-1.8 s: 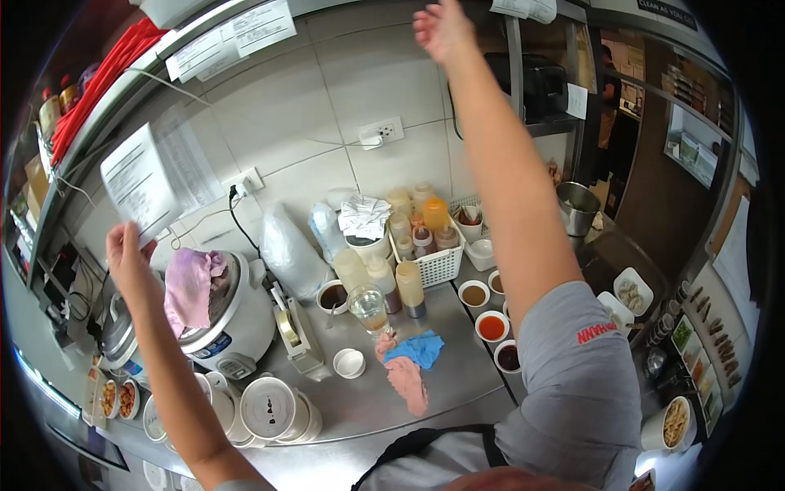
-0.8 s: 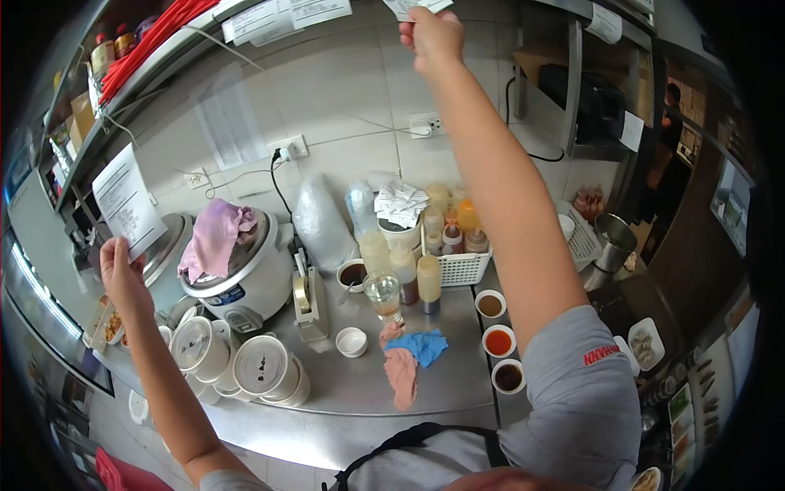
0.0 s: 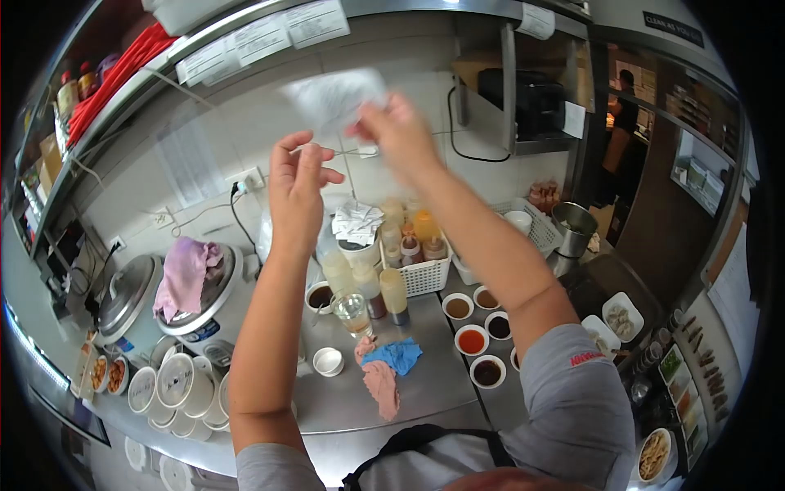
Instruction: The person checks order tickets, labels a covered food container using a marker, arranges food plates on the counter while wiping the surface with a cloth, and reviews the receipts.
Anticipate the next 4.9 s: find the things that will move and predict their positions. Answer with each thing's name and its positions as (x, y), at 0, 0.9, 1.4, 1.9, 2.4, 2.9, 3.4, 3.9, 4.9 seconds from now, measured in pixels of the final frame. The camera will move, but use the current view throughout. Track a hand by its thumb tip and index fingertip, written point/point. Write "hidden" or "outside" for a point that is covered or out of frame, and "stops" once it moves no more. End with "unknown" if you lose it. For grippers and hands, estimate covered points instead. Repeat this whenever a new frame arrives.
printed paper order ticket: (336, 98) (509, 24) (489, 15) (489, 15) hidden hidden hidden hidden hidden
white plate of spring rolls: hidden hidden hidden hidden (156, 423) (156, 423) (156, 423) (158, 417) (163, 467)
left hand: (309, 145)/(312, 140) (193, 312)/(182, 293) (160, 416)/(153, 402) (167, 471)/(164, 464) (193, 472)/(192, 466) (233, 446)/(237, 441) (232, 465)/(241, 470) (169, 430)/(176, 428) (177, 482)/(182, 480)
right hand: (361, 108)/(363, 107) (519, 32)/(514, 18) (350, 57)/(356, 56) (293, 31)/(292, 41) (294, 219)/(294, 216) (389, 428)/(388, 428) (379, 437)/(383, 438) (370, 444)/(375, 439) (373, 397)/(381, 388)

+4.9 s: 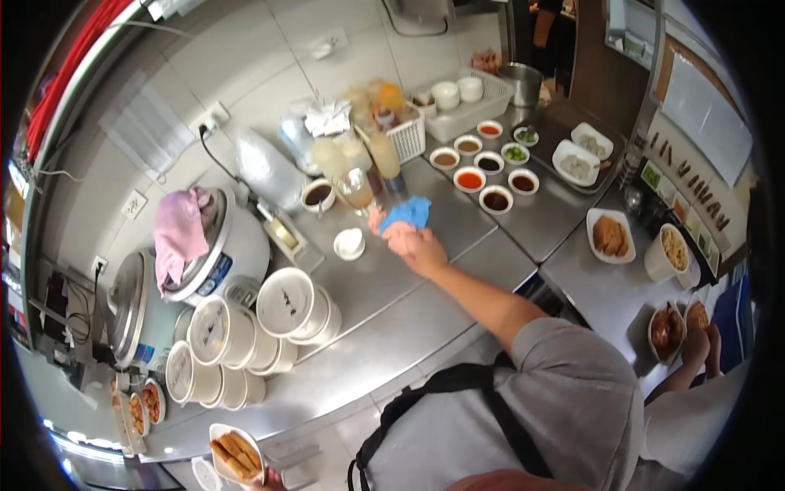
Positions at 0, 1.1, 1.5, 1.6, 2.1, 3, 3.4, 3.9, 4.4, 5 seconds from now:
white plate of spring rolls: (237, 455) (484, 250) (508, 235) (511, 236) (529, 242) (561, 239) (574, 242) (588, 244) stops
pink wiping cloth: (400, 238) (476, 199) (476, 199) (481, 203) (444, 251) (420, 262) stops
white plate of brown fried slices: (610, 236) (610, 236) (610, 236) (610, 236) (610, 236) (612, 236) (611, 219) (613, 213) stops
left hand: (257, 466)/(261, 460) (465, 290)/(459, 275) (468, 249)/(466, 248) (452, 228)/(445, 222) (417, 251)/(401, 241) (533, 247)/(533, 234) (548, 245)/(548, 235) (563, 246)/(561, 236) (562, 244)/(560, 233) (541, 217)/(536, 212)
right hand: (407, 252)/(410, 241) (511, 280)/(499, 249) (528, 263)/(520, 247) (533, 264)/(526, 247) (548, 269)/(543, 254) (604, 254)/(599, 256) (616, 241)/(611, 241) (621, 235)/(617, 234) (617, 232)/(613, 230) (627, 241)/(620, 244)

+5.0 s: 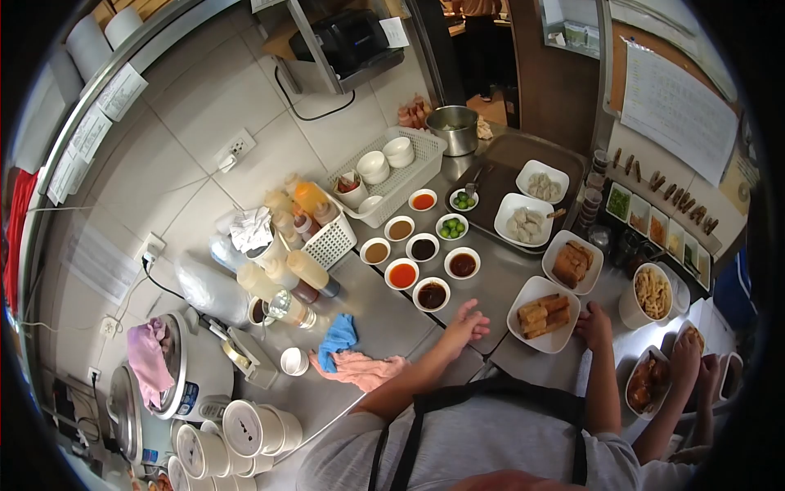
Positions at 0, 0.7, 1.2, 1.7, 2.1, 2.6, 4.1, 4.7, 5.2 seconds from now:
pink wiping cloth: (361, 369) (361, 369) (361, 369) (361, 369) (361, 369) (361, 369) (361, 369) (361, 369) (352, 392)
white plate of roast chicken: (648, 382) (648, 382) (648, 382) (646, 382) (609, 355) (601, 348) stops
white plate of sliced pork belly: (691, 340) (691, 340) (691, 340) (691, 340) (691, 340) (691, 340) (663, 341) (649, 335) (649, 335)
white paper tub of fried strips: (648, 295) (648, 295) (648, 295) (648, 295) (648, 295) (648, 295) (648, 295) (630, 282) (615, 250)
left hand: (478, 314)/(475, 303) (461, 340)/(458, 329) (463, 342)/(462, 330) (462, 343)/(463, 331) (463, 342)/(464, 332) (461, 341)/(462, 332) (464, 338)/(463, 329) (463, 344)/(458, 332) (350, 429)/(342, 409)
right hand: (593, 302)/(586, 303) (585, 304)/(581, 305) (593, 357)/(593, 354) (622, 396)/(620, 392) (605, 390)/(603, 386) (661, 317)/(657, 322) (659, 373)/(661, 367) (643, 283)/(643, 294) (650, 241)/(648, 220)

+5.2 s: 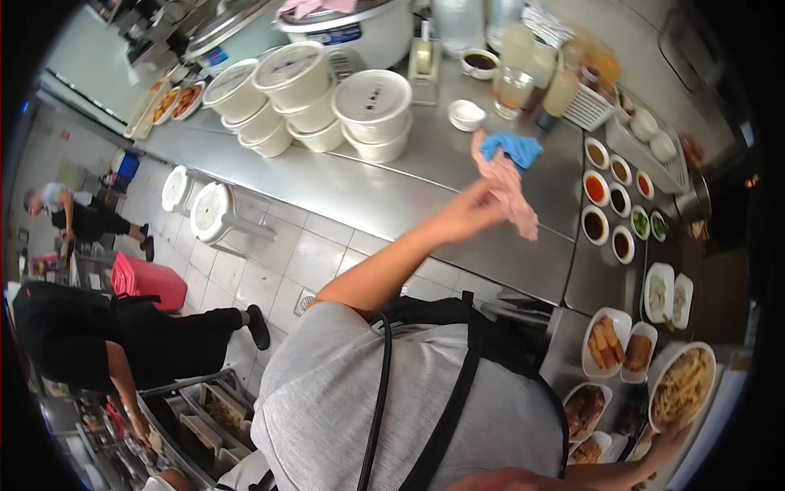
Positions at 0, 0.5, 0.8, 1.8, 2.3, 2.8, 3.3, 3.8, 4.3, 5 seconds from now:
pink wiping cloth: (507, 190) (486, 168) (486, 168) (504, 185) (505, 193) stops
white paper tub of fried strips: (681, 388) (314, 183) (223, 177) (213, 132) (188, 136) (192, 139) (212, 128) stops
left hand: (506, 210)/(508, 189) (300, 198)/(320, 196) (208, 189)/(223, 187) (201, 134)/(213, 135) (173, 155)/(183, 150) (180, 148)/(194, 145) (209, 126)/(225, 127) (234, 149)/(221, 166) (266, 206)/(238, 222) (200, 133)/(206, 147)
right hand: (680, 419)/(687, 413) (346, 185)/(350, 176) (344, 174)/(351, 163) (493, 177)/(502, 179) (500, 240)/(501, 237) (497, 247)/(499, 250) (496, 243)/(498, 248) (553, 187)/(551, 183) (476, 181)/(473, 178) (440, 205)/(442, 205)

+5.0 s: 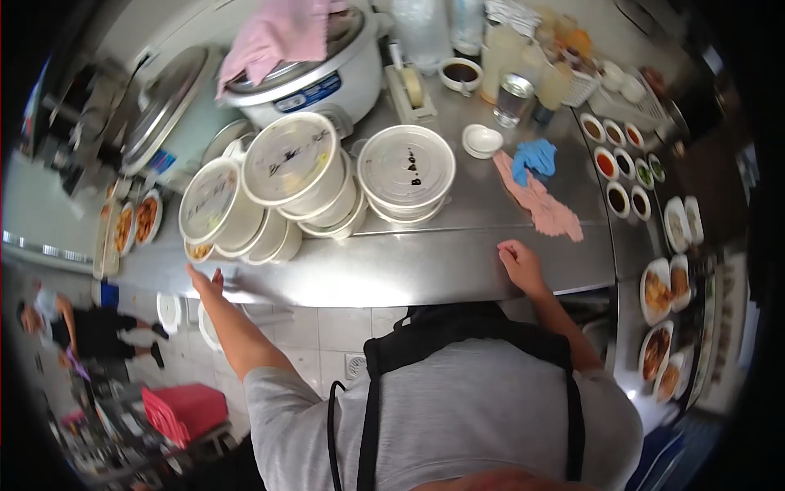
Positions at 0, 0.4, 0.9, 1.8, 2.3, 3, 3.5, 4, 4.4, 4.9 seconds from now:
white paper tub of fried strips: (200, 250) (200, 250) (166, 236) (345, 284) (541, 255) (542, 238) (530, 231) (534, 220) (521, 211) (521, 191)
clear round plastic lid: hidden hidden hidden hidden hidden (535, 233) (529, 229) (533, 220) (521, 211) (520, 190)
stack of small white sauce dishes: (482, 140) (482, 140) (482, 140) (482, 140) (482, 140) (482, 140) (482, 140) (477, 141) (550, 125) (600, 99)
left hand: (186, 262)/(198, 272) (196, 247)/(202, 249) (205, 238)/(211, 235) (304, 303)/(310, 290) (514, 267)/(511, 239) (516, 240)/(504, 211) (514, 194)/(517, 186) (507, 191)/(507, 184) (492, 188)/(488, 180) (491, 168)/(486, 169)
right hand: (503, 251)/(502, 248) (504, 254)/(503, 252) (546, 328)/(547, 322) (542, 423)/(543, 424) (568, 384)/(574, 379) (559, 206)/(558, 202) (543, 195)/(537, 189) (480, 135)/(485, 126) (560, 118)/(545, 107) (608, 88)/(604, 83)

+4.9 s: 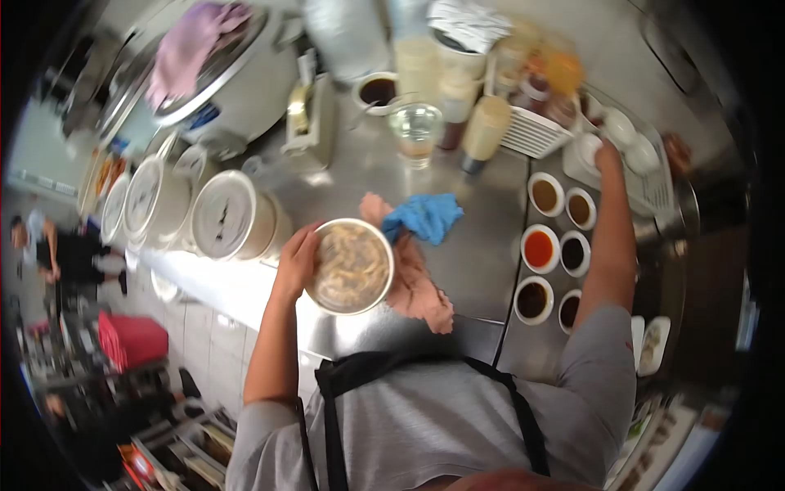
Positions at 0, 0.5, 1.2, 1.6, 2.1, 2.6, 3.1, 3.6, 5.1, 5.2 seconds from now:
white paper tub of fried strips: (348, 266) (344, 266) (344, 266) (344, 266) (344, 266) (348, 263) (337, 268) (319, 261) stops
clear round plastic lid: (348, 265) (344, 266) (344, 266) (344, 266) (344, 266) (348, 262) (338, 267) (319, 260) stops
white marker pen: hidden hidden hidden hidden hidden hidden hidden hidden (396, 281) (344, 263)
left hand: (314, 232)/(323, 228) (326, 150)/(299, 145) (317, 154)/(296, 153) (322, 154)/(317, 161) (299, 194)/(299, 203) (331, 232)/(332, 226) (294, 237)/(334, 239) (268, 264)/(287, 241) (292, 347)/(299, 353) (276, 279)/(280, 283)
right hand: (602, 145)/(600, 137) (366, 135)/(361, 138) (282, 242)/(297, 246) (322, 295)/(333, 300) (390, 338)/(390, 342) (366, 302)/(372, 299) (357, 316)/(364, 278) (286, 107)/(290, 109) (389, 266)/(380, 268) (329, 252)/(330, 259)

